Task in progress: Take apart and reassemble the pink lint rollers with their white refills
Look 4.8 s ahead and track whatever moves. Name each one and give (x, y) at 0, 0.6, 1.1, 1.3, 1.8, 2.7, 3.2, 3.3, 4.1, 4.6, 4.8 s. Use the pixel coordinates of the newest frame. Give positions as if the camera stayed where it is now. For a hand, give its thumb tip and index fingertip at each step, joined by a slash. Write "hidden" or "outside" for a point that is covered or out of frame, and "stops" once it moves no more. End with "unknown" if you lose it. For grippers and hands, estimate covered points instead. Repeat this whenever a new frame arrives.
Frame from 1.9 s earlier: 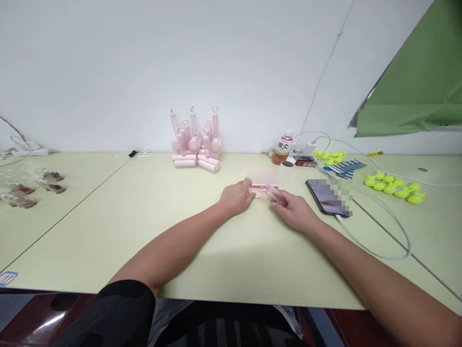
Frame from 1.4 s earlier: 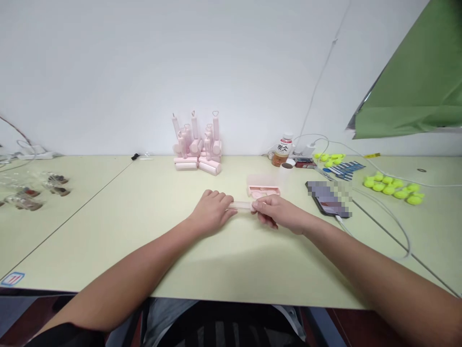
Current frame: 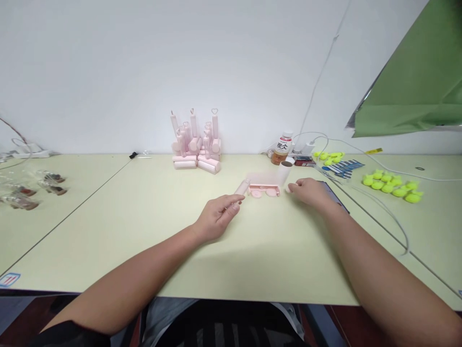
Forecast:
translucent pink handle tube: (241, 191) (248, 191) (288, 175) (287, 178) (285, 178) (286, 178) (286, 176) (286, 177) (284, 178) stops
left hand: (238, 207)/(244, 199) (237, 204)/(238, 187) (244, 214)/(243, 195) (242, 216)/(246, 205) (243, 218)/(248, 214) (242, 220)/(246, 215) (241, 217)/(245, 212) (240, 215)/(244, 210) (235, 209)/(237, 204) stops
right hand: (290, 187)/(293, 193) (279, 178)/(277, 181) (292, 174)/(294, 177) (290, 175)/(293, 178) (285, 179)/(286, 180) (279, 187)/(282, 176) (279, 187)/(277, 179) (279, 188)/(276, 179) (283, 191)/(285, 178) (282, 191)/(289, 178) (279, 189)/(285, 179)

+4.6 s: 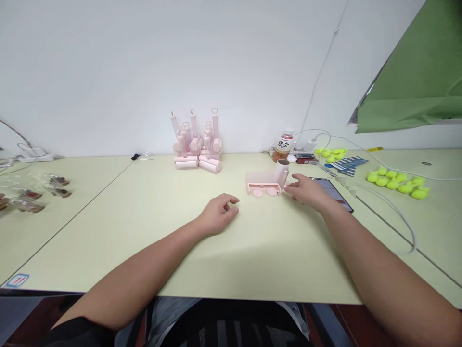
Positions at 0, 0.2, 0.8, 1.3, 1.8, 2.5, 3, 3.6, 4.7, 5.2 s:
translucent pink handle tube: (215, 125) (215, 125) (215, 125) (215, 125) (215, 125) (228, 120) (240, 114) (210, 185) (192, 187) (236, 197)
pink heart-loop handle cap: (214, 111) (214, 111) (214, 111) (214, 111) (214, 111) (223, 104) (231, 98) hidden hidden hidden
pink lint roller frame: hidden hidden hidden hidden hidden hidden (251, 132) (224, 181) (198, 181) (246, 198)
translucent roller cover: hidden hidden hidden hidden hidden hidden (255, 134) (229, 177) (231, 179) (228, 181)
white lint refill roll: hidden hidden hidden hidden hidden hidden hidden (233, 178) (206, 176) (254, 193)
left hand: (236, 209)/(238, 204) (236, 209)/(238, 204) (237, 211)/(238, 207) (234, 207)/(234, 202) (204, 142)/(197, 131) (218, 123)/(219, 116) (227, 95)/(234, 94) (201, 189)/(203, 183) (201, 188)/(198, 191) (242, 200)/(238, 203)
right hand: (284, 189)/(290, 176) (281, 188)/(287, 178) (279, 181)/(282, 180) (279, 187)/(288, 177) (297, 172)/(299, 174) (291, 172)/(292, 174) (278, 171)/(271, 174) (232, 177)/(239, 188) (231, 176)/(230, 169) (247, 193)/(246, 193)

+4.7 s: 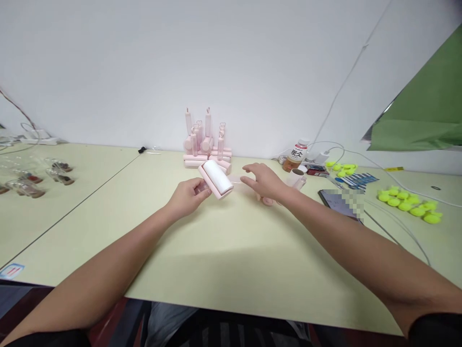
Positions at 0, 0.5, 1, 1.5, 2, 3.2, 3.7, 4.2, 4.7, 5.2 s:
translucent pink handle tube: (201, 187) (247, 202) (244, 207) (240, 213) hidden hidden (230, 223) stops
pink lint roller frame: (209, 181) (258, 204) (255, 207) (257, 208) (246, 202) (254, 221) (244, 191) (240, 198) (241, 194) (243, 192)
white lint refill roll: (218, 177) (267, 200) (265, 207) (265, 205) (259, 209) (271, 197) (286, 191) (281, 193) (277, 196) (269, 202)
round pink roller end cap: hidden hidden hidden hidden (247, 201) (261, 185) (284, 174) (278, 177) (273, 180) (259, 191)
left hand: (211, 189)/(208, 192) (254, 206)/(249, 208) (247, 211)/(244, 207) (243, 218)/(243, 213) (249, 210)/(247, 195) (253, 211)/(242, 203) (234, 198)/(228, 200) (229, 201)/(226, 207) (232, 200)/(229, 205) (246, 202)/(250, 196)
right hand: (242, 180)/(241, 172) (261, 200)/(258, 198) (261, 204)/(255, 200) (258, 206)/(256, 199) (254, 216)/(249, 205) (265, 200)/(266, 192) (283, 188)/(283, 186) (278, 189)/(277, 188) (273, 192)/(272, 189) (265, 205)/(261, 198)

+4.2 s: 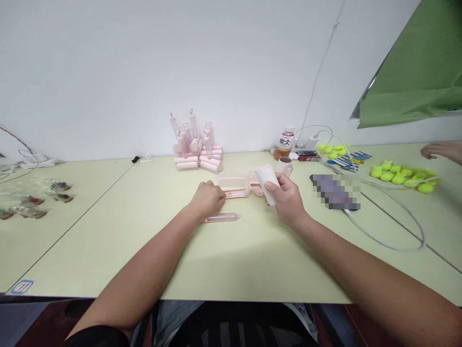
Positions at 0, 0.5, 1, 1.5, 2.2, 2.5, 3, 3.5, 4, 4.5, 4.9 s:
white lint refill roll: (269, 184) (266, 187) (257, 194) (251, 210) (257, 197) (251, 202) (237, 190) (237, 191) (202, 173) (207, 172) (209, 171)
round pink roller end cap: (263, 169) (260, 173) (246, 185) (236, 207) (221, 204) stops
round pink roller end cap: hidden hidden hidden hidden hidden hidden (255, 196) (253, 204) (247, 210) (251, 209) (251, 208)
left hand: (223, 198)/(221, 204) (225, 197)/(224, 202) (235, 197)/(239, 191) (242, 218)/(235, 206) (221, 204)/(223, 208) (233, 198)/(234, 196) (228, 185)/(225, 190) (226, 184)/(223, 188) (195, 169)/(192, 171) (209, 168)/(208, 167) (208, 173)/(205, 166)
right hand: (264, 181)/(266, 179) (260, 184)/(261, 181) (253, 198)/(250, 191) (249, 217)/(244, 210) (252, 192)/(251, 192) (246, 198)/(244, 198) (254, 190)/(243, 191) (257, 204)/(243, 190) (250, 214)/(244, 205) (248, 213)/(243, 205) (252, 213)/(245, 205)

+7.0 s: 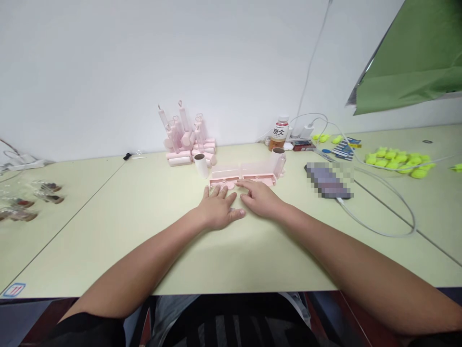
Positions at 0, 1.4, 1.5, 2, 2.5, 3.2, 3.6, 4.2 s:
translucent pink handle tube: hidden (223, 210) (218, 211) (239, 206) (238, 206) (246, 198) (239, 174) (208, 166)
pink heart-loop handle cap: hidden hidden hidden hidden (218, 209) (220, 202) (189, 181) (199, 178)
left hand: (248, 212)/(237, 195) (220, 197)/(213, 202) (217, 215)/(207, 213) (234, 212)/(228, 216) (234, 211)/(231, 215) (223, 196)/(226, 222) (197, 179)/(189, 192) (203, 179)/(200, 188)
right hand: (244, 196)/(233, 186) (240, 203)/(231, 194) (239, 204)/(231, 195) (246, 192)/(232, 202) (251, 188)/(239, 200) (258, 183)/(244, 191) (231, 176)/(238, 175) (209, 175)/(213, 172)

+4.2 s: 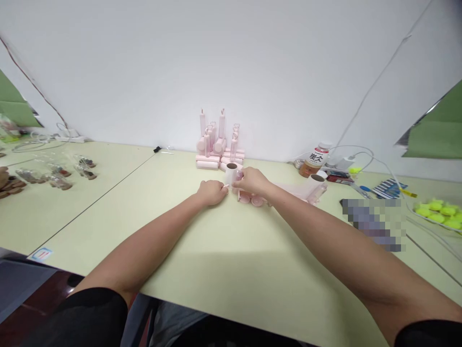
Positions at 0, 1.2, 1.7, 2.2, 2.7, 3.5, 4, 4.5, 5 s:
pink lint roller with white refill: hidden (233, 147) (233, 149) (266, 141) (283, 190) (255, 208) (244, 188) (244, 184) (256, 199)
translucent roller cover: hidden hidden hidden (266, 149) (294, 197) (265, 208) (310, 186) (271, 213) hidden
left hand: (228, 187)/(222, 195) (241, 129)/(230, 122) (235, 144)/(236, 137) (260, 117)/(258, 118) (237, 194)/(232, 187) (244, 222)/(243, 218) (235, 202)/(231, 200) (238, 201)/(232, 199) (243, 213)/(240, 208)
right hand: (235, 185)/(239, 183) (264, 225)/(259, 226) (261, 229)/(255, 228) (268, 213)/(265, 202) (280, 205)/(287, 193) (266, 217)/(263, 207) (299, 196)/(307, 181) (276, 223)/(272, 209) (280, 219)/(267, 201)

